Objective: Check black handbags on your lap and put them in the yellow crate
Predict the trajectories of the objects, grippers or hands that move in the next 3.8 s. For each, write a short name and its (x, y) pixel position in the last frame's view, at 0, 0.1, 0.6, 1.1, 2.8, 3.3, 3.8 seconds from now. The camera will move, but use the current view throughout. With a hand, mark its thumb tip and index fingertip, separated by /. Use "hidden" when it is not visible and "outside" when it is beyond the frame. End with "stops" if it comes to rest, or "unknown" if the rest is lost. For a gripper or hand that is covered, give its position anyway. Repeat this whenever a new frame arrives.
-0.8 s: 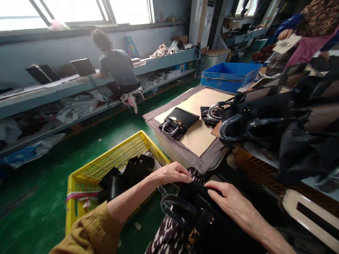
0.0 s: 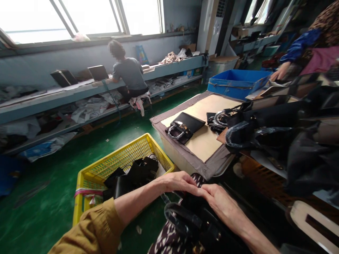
black handbag with wrapped handles: (204, 226) (204, 227) (212, 236) (210, 236) (198, 222) (212, 214) (212, 220)
left hand: (201, 195)/(195, 197) (203, 199)/(195, 199) (203, 197)/(198, 201) (214, 206)/(205, 205) unknown
right hand: (199, 189)/(205, 203) (200, 189)/(206, 204) (217, 207)/(210, 204) (216, 201)/(210, 207) outside/(224, 210) (239, 222)/(234, 220) (244, 228)/(247, 240)

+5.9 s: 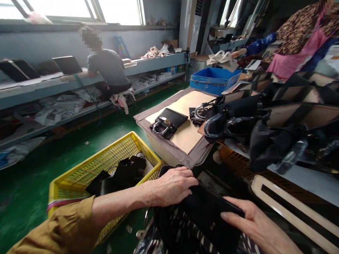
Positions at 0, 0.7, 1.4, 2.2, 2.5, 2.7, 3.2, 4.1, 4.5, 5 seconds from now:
left hand: (192, 193)/(195, 191) (192, 201)/(193, 205) (192, 193)/(194, 187) (198, 195)/(198, 193) (190, 195)/(189, 197) (187, 193)/(185, 191) (191, 193)/(192, 197) (191, 184)/(189, 187) (189, 183)/(189, 186) (191, 181)/(190, 184)
right hand: (225, 216)/(221, 220) (223, 212)/(222, 218) (222, 214)/(218, 217) (219, 215)/(219, 222) (216, 214)/(219, 222) (218, 213)/(222, 223) (218, 215)/(220, 222) (219, 204)/(218, 217) (219, 203)/(222, 216) (226, 207)/(213, 203)

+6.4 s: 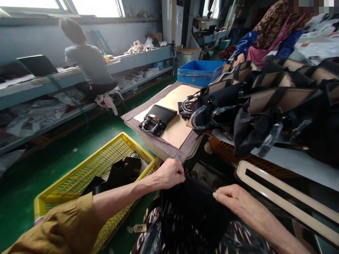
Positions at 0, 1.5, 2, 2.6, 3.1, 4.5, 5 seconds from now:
black handbag with wrapped handles: (191, 213) (179, 209) (176, 211) (172, 204) (172, 204) (174, 190) (181, 179)
left hand: (181, 178)/(184, 182) (174, 174)/(173, 177) (176, 175)/(175, 179) (161, 174)/(171, 171) (167, 173)/(170, 174) (162, 170)/(172, 163) (180, 154)/(184, 153)

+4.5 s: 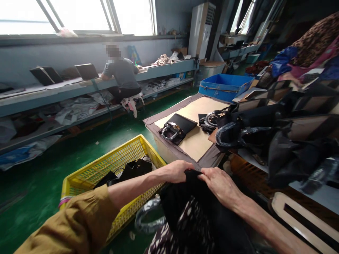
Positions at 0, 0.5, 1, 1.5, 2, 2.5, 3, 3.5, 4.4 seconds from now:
black handbag with wrapped handles: (196, 205) (204, 195) (202, 195) (210, 237) (209, 231) (208, 230) (206, 228) (205, 230) (201, 228)
left hand: (185, 180)/(195, 176) (204, 168)/(208, 168) (209, 170)/(210, 171) (226, 215)/(221, 215) (198, 210)/(202, 200) (204, 205)/(202, 202) (203, 198)/(204, 193) (203, 196)/(205, 199) (194, 192)/(192, 192)
right hand: (200, 175)/(203, 182) (214, 168)/(211, 170) (216, 171)/(213, 174) (233, 213)/(223, 213) (228, 215)/(221, 212) (220, 205)/(222, 221) (214, 200)/(214, 213) (206, 197)/(202, 204) (202, 195)/(206, 210)

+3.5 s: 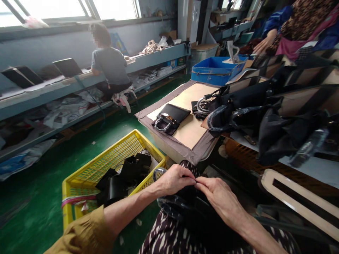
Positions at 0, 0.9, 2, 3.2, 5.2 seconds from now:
black handbag with wrapped handles: (197, 214) (193, 212) (194, 213) (204, 211) (192, 195)
left hand: (195, 182)/(197, 184) (186, 179)/(185, 180) (189, 182)/(186, 183) (185, 184)/(182, 189) (173, 182)/(170, 187)
right hand: (197, 183)/(194, 189) (194, 181)/(198, 195) (186, 179)/(188, 190) (232, 190)/(228, 202) unknown

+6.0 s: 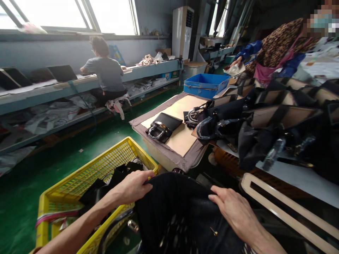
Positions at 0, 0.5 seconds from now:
black handbag with wrapped handles: (177, 210) (180, 218)
left hand: (150, 187)/(152, 187) (191, 187)/(194, 184)
right hand: (213, 195)/(211, 195) (209, 196)/(211, 205)

